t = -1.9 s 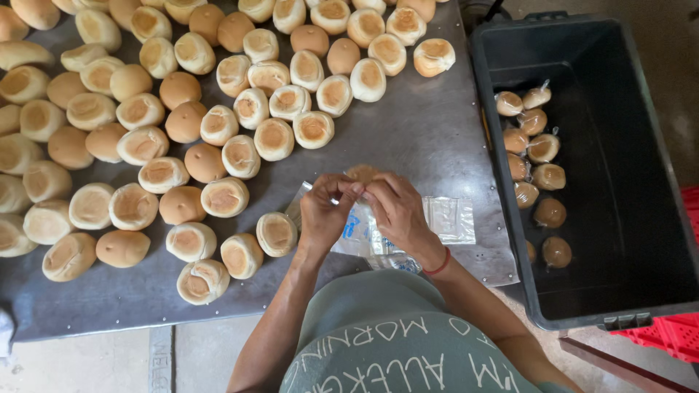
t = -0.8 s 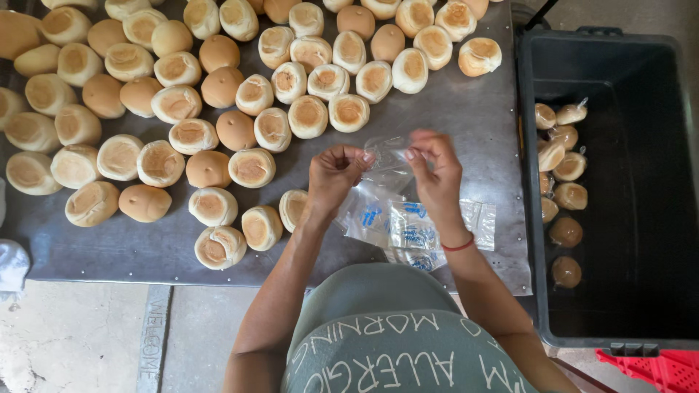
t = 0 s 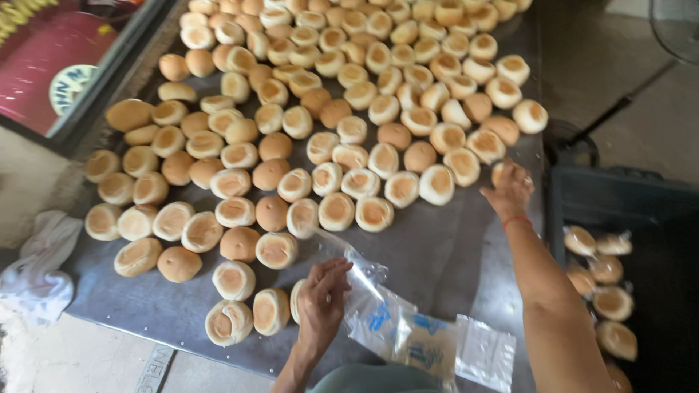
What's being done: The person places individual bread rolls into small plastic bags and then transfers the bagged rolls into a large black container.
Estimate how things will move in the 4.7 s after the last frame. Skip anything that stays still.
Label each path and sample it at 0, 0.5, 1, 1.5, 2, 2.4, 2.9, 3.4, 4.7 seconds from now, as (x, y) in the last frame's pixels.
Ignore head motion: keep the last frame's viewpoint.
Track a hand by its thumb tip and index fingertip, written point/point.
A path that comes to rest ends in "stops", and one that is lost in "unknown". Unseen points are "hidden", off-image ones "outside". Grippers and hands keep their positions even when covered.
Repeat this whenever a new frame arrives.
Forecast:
bread roll: (503, 175) (401, 259) (392, 284) (377, 307) (382, 349) (382, 312) (403, 342) (379, 309) (384, 292)
clear plastic bag: (352, 267) (342, 263) (334, 277) (363, 286) (382, 327) (383, 307) (401, 332) (379, 303) (385, 289)
left hand: (338, 281)/(349, 266) (380, 279)/(376, 252) (365, 304)/(367, 267) (360, 308)/(369, 270) (370, 309)/(375, 294) (372, 278)/(374, 275) (397, 313)/(394, 305) (385, 288)/(391, 286) (388, 265)/(386, 260)
right hand: (482, 190)/(509, 158) (424, 261)/(412, 247) (402, 297)/(413, 256) (388, 323)/(386, 279) (404, 310)/(400, 314) (420, 281)/(419, 283) (399, 284)/(394, 279) (385, 288)/(384, 276) (389, 284)/(386, 263)

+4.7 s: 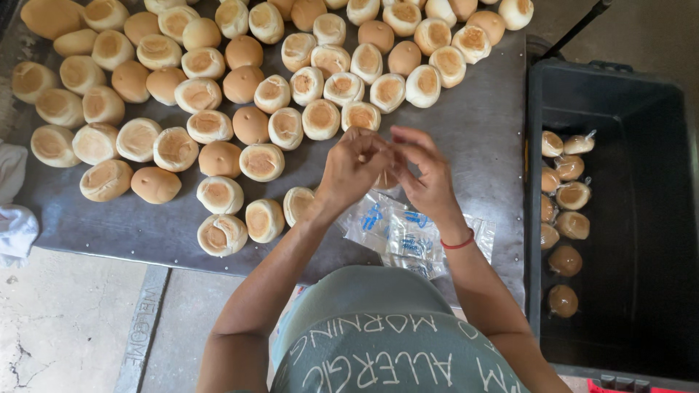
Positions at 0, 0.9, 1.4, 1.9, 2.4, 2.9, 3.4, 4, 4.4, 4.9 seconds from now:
bread roll: (384, 175) (571, 188) (563, 194) stops
clear plastic bag: (384, 172) (575, 188) (563, 194) stops
bread roll: (299, 206) (299, 206) (299, 206) (299, 206) (299, 206) (299, 206) (299, 206) (299, 206) (298, 188) (297, 170)
bunch of clear plastic bags: hidden (360, 190) (389, 133) (405, 117) (394, 136) (330, 138) (361, 183) (360, 193) (345, 210) (273, 210)
clear plastic bag: hidden hidden hidden hidden hidden hidden hidden hidden (348, 156) (244, 169)
left hand: (385, 154)/(383, 150) (354, 168)/(353, 161) (376, 120)/(374, 89) (349, 126)/(373, 117) (364, 131)/(376, 124) (324, 107)/(339, 99) (360, 117)/(349, 123) (357, 148)/(336, 117) (336, 159)/(334, 158) (229, 179)/(225, 171)
right hand: (387, 172)/(383, 150) (508, 163)/(508, 157) (393, 146)/(395, 118) (410, 134)/(421, 114) (399, 151)/(406, 125) (396, 133)/(406, 106) (362, 158)/(356, 144) (388, 138)/(376, 142) (351, 155)/(366, 142) (292, 233)/(283, 209)

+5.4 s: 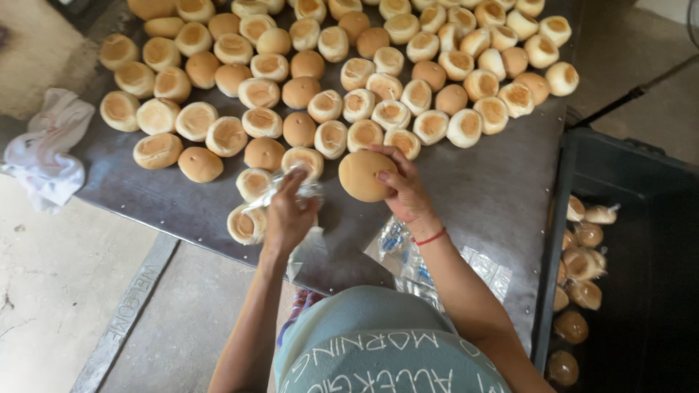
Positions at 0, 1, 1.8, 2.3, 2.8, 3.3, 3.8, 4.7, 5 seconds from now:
bread roll: (367, 176) (373, 184) (403, 163) (400, 235) (400, 205) (499, 203) (590, 316) stops
bunch of clear plastic bags: (300, 235) (379, 261) (319, 209) (336, 207) (395, 263) (381, 230) (407, 235) (380, 242) (369, 251)
clear plastic bag: (278, 191) (374, 189) (400, 167) (399, 231) (399, 203) (499, 204) (590, 316) stops
clear plastic bag: hidden hidden hidden hidden hidden hidden hidden (388, 212) (363, 220)
left hand: (317, 197)/(306, 169) (374, 215)/(397, 179) (383, 185)/(377, 184) (399, 211)/(402, 201) (405, 197)/(404, 194) (393, 194)/(389, 163) (417, 205)/(410, 191) (377, 209)/(379, 213) (347, 214)/(345, 217)
right hand: (380, 177)/(376, 155) (380, 208)/(389, 187) (407, 204)/(409, 204) (413, 197)/(408, 195) (415, 199)/(416, 191) (546, 218)/(545, 216) (416, 222)/(414, 210) (409, 202)/(414, 198) (385, 205)/(387, 207)

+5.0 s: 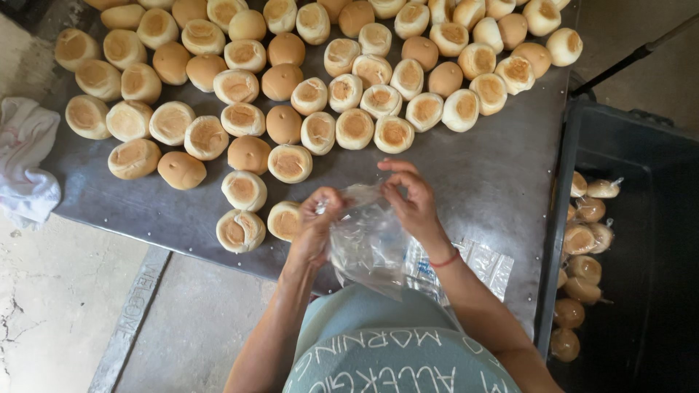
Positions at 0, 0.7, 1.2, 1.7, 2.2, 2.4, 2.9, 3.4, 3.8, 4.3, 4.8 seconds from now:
bunch of clear plastic bags: (368, 240) (317, 234) (333, 240) (346, 248) (388, 260) (320, 226) (336, 222) (390, 249) (386, 245) (413, 245) (385, 252)
bread roll: (393, 134) (422, 152) (391, 190) (392, 210) (440, 207) (405, 168) (407, 241) (400, 213) (409, 215) (632, 180) (632, 180)
clear plastic bag: (360, 207) (311, 190) (381, 177) (387, 206) (430, 203) (402, 164) (403, 235) (398, 210) (408, 213) (635, 179) (635, 179)
left hand: (344, 202)/(342, 205) (341, 201)/(349, 180) (375, 206)/(383, 172) (369, 217)/(388, 197) (394, 203)/(396, 200) (382, 186)/(379, 186) (408, 221)/(406, 212) (404, 202)/(408, 200) (396, 191)/(391, 177) (431, 203)/(425, 189) (387, 214)/(384, 217)
right hand: (384, 190)/(386, 193) (441, 143)/(420, 144) (386, 208)/(401, 174) (404, 218)/(405, 204) (454, 218)/(449, 214) (403, 214)/(405, 208) (416, 205)/(409, 202) (413, 205)/(411, 194) (453, 203)/(445, 204) (421, 222)/(411, 214) (388, 223)/(397, 217)

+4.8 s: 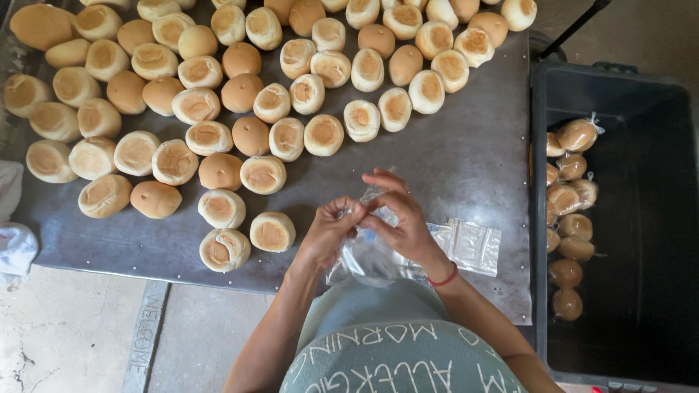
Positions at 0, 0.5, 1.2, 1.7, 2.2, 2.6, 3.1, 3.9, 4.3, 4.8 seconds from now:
bunch of clear plastic bags: (366, 249) (323, 191) (330, 235) (320, 251) (343, 234) (301, 219) (282, 215) (358, 259) (304, 208) (351, 232)
bread roll: (323, 134) (323, 134) (328, 126) (324, 144) (355, 181) (346, 188) (384, 253) (395, 256) (387, 219) (363, 200)
clear plastic bag: (369, 213) (317, 170) (331, 186) (319, 221) (339, 195) (349, 178) (380, 227) (390, 236) (382, 202) (364, 191)
pale bread roll: (362, 120) (368, 110) (308, 172) (308, 180) stops
left hand: (363, 211)/(361, 213) (310, 208)/(310, 198) (338, 192)/(331, 172) (326, 225)/(316, 202) (350, 193)/(342, 156) (347, 199)/(350, 162) (361, 196)/(359, 185) (383, 211)/(380, 207) (376, 195)/(376, 187) (350, 176)/(350, 173)
right hand: (363, 220)/(370, 212) (378, 134)/(366, 101) (331, 154)/(339, 133) (326, 142)/(324, 124) (362, 198)/(366, 160) (372, 207)/(363, 176) (399, 193)/(399, 199) (387, 194)/(385, 191) (389, 195)/(385, 189) (400, 197)/(399, 195)

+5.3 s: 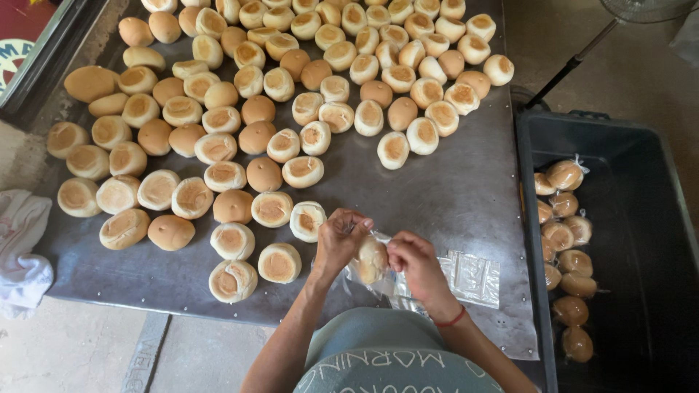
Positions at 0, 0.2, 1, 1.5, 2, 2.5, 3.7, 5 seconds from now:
bread roll: (370, 260) (438, 214) hidden hidden hidden hidden hidden hidden
clear plastic bag: (370, 258) (438, 214) hidden hidden hidden hidden hidden hidden
pale bread roll: (308, 221) (308, 221) (308, 221) (308, 221) (336, 207) (363, 223) (394, 256) (358, 239)
clear plastic bag: hidden hidden (362, 250) (313, 261) (283, 244) (321, 241) (395, 260) (357, 239)
left hand: (370, 225)/(365, 223) (363, 225)/(350, 201) (350, 231)/(351, 232) (288, 237)/(271, 220) (277, 250)/(277, 231) (343, 240)/(340, 201) (352, 230)/(353, 229) (356, 229)/(354, 224)
right hand: (392, 245)/(392, 253) (468, 229)/(471, 221) (397, 219)/(396, 218) (325, 218)/(328, 209) (332, 206)/(332, 189) (357, 238)/(371, 197) (400, 232)/(398, 232) (371, 240)/(371, 236)

